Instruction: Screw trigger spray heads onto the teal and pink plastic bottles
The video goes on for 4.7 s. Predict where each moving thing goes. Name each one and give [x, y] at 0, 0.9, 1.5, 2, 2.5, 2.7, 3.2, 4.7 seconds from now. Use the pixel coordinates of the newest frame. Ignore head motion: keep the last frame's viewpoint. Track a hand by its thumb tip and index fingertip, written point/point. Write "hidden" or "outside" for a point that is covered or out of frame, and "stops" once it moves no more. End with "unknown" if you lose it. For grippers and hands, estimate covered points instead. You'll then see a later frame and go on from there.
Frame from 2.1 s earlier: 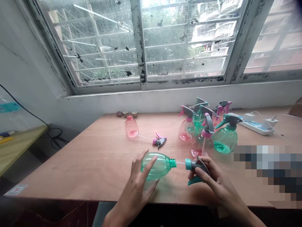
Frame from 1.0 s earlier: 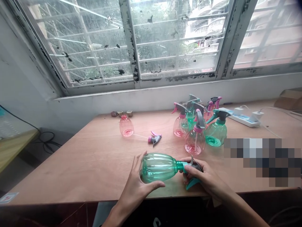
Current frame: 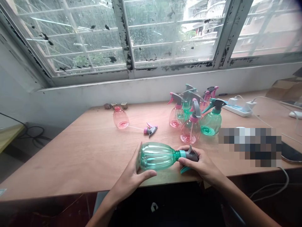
teal and grey trigger spray head: [191, 157] [189, 165] [191, 164] [191, 165] [192, 165] [192, 165] [193, 165] [189, 159]
black smartphone with white cable: hidden [240, 143] [245, 144] [249, 147] [252, 150] [253, 153] [250, 150] hidden
right hand: [178, 159]/[177, 152] [228, 149]/[231, 138] [234, 141]/[246, 137] unknown

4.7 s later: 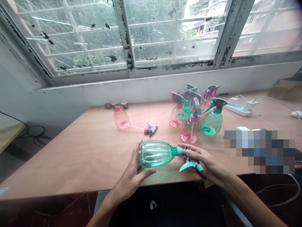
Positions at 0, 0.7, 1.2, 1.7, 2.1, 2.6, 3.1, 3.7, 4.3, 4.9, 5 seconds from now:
teal plastic bottle: [157, 154] [161, 143] [209, 137] [197, 151] [198, 164] [179, 155] [176, 156] [177, 160] [175, 157] stops
teal and grey trigger spray head: [190, 159] [174, 181] [168, 158] [154, 157] [153, 158] [141, 156] [141, 153] [141, 155] [138, 158] stops
left hand: [155, 167]/[142, 139] [165, 160]/[159, 139] [179, 180]/[174, 155] [163, 156]/[166, 155] [169, 164]/[162, 153] [156, 158]/[151, 152] [153, 156]/[150, 152] [152, 158]/[155, 154] [155, 161]/[148, 155] [156, 167]/[150, 162] [155, 165]/[149, 159]
right hand: [185, 150]/[179, 145] [170, 168]/[163, 164] [178, 152]/[174, 147] [171, 164]/[168, 156] [164, 170]/[161, 146] [189, 168]/[195, 133] [185, 170]/[183, 140] [185, 174]/[182, 140] [185, 170]/[185, 137] [190, 165]/[187, 137] [189, 168]/[186, 137]

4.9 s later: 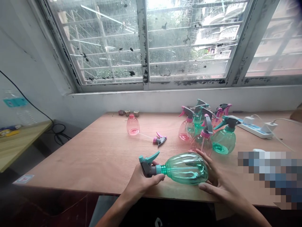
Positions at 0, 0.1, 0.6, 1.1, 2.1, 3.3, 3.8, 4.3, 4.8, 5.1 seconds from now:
right hand: [199, 181]/[197, 151] [199, 184]/[196, 151] [197, 186]/[194, 150] [198, 184]/[191, 154] [198, 187]/[193, 152] [198, 186]/[194, 153] [198, 183]/[195, 153] [197, 191]/[197, 151] [196, 185]/[195, 151] [197, 182]/[194, 151]

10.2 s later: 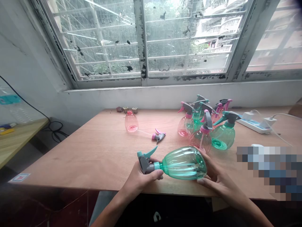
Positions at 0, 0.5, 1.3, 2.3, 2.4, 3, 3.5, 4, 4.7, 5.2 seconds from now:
teal and grey trigger spray head: [147, 163] [145, 161] [145, 161] [149, 164] [150, 164] [147, 157] [148, 156] [148, 157] [150, 160] [150, 159]
left hand: [164, 171]/[160, 165] [163, 169]/[159, 163] [162, 167]/[158, 162] [167, 176]/[160, 168] [166, 175]/[161, 165] [161, 165]/[155, 156] [160, 162]/[153, 157] [162, 164]/[154, 159] [165, 168]/[156, 162] [165, 170]/[160, 159]
right hand: [197, 177]/[192, 149] [197, 184]/[194, 147] [195, 180]/[193, 149] [200, 172]/[194, 148] [202, 172]/[193, 148] [195, 177]/[189, 152] [196, 177]/[191, 150] [197, 181]/[193, 150] [201, 170]/[191, 151] [204, 174]/[191, 152]

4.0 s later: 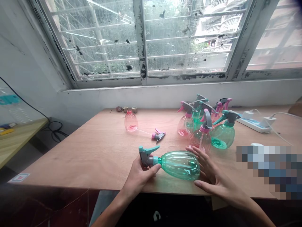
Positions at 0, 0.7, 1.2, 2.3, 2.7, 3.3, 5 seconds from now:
teal plastic bottle: [180, 165] [183, 165] [184, 167] [186, 169] [181, 168] [183, 166] [196, 202]
teal and grey trigger spray head: [148, 157] [149, 160] [149, 159] [148, 160] [146, 153] [148, 155] [143, 178]
left hand: [162, 164]/[154, 158] [164, 168]/[156, 162] [165, 169]/[159, 159] [164, 170]/[157, 162] [159, 161]/[152, 156] [162, 164]/[157, 157] [140, 180]/[151, 177]
right hand: [196, 180]/[193, 149] [200, 169]/[191, 150] [204, 173]/[190, 151] [207, 183]/[191, 152] [198, 170]/[192, 149] [202, 185]/[190, 149] [181, 213]/[176, 179]

